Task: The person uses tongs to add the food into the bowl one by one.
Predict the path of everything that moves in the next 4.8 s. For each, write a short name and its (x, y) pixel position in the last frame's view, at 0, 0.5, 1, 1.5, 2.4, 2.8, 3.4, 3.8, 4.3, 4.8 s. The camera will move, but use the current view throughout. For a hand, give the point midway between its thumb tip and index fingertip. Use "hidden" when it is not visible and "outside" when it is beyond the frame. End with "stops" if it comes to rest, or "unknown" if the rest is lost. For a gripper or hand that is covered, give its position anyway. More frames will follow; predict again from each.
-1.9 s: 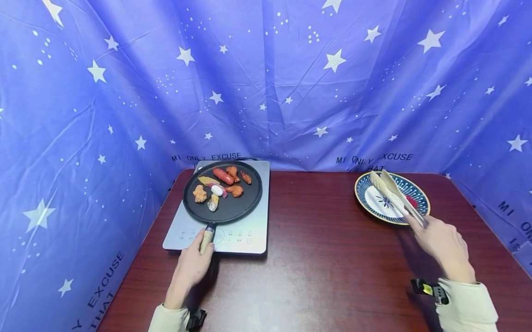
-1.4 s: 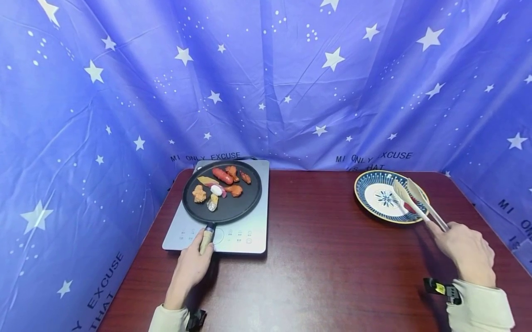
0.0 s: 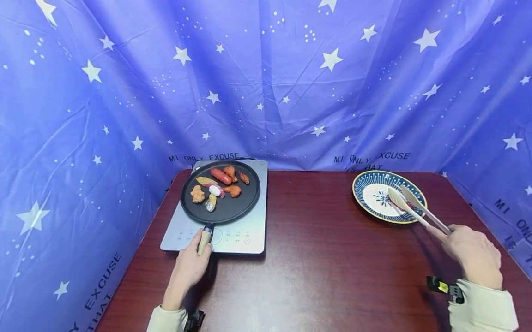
cream-tipped kitchen tongs: (426, 216) (427, 219) (421, 219) (409, 216) (408, 219) (405, 222) (413, 228) (414, 224) (415, 222) (411, 220)
red octopus tentacle piece: (402, 203) (402, 203) (398, 200) (391, 200) (379, 198) (371, 200) (372, 194) (377, 188) (381, 184) (377, 181)
right hand: (448, 228) (451, 232) (442, 235) (426, 233) (425, 232) (421, 238) (422, 235) (424, 233) (423, 230) (419, 230)

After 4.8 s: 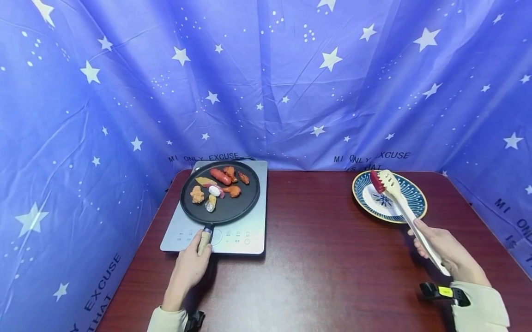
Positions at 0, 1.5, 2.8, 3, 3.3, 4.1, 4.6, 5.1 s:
cream-tipped kitchen tongs: (411, 220) (400, 219) (332, 208) (317, 208) (299, 208) (277, 210) (267, 210) (262, 211)
red octopus tentacle piece: (377, 182) (365, 178) (294, 176) (277, 178) (260, 181) (239, 187) (231, 189) (228, 190)
right hand: (419, 230) (409, 229) (342, 217) (326, 219) (309, 218) (286, 220) (275, 220) (273, 222)

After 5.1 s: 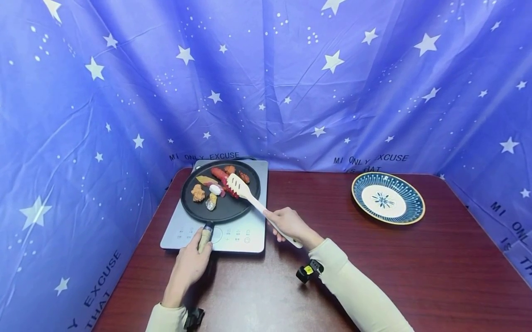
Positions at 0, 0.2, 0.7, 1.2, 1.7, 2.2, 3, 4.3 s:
cream-tipped kitchen tongs: (263, 210) (262, 210) (256, 208) (252, 205) (250, 205) (256, 201) (307, 196) (375, 208)
right hand: (273, 221) (272, 222) (271, 222) (268, 219) (268, 218) (276, 216) (324, 212) (394, 228)

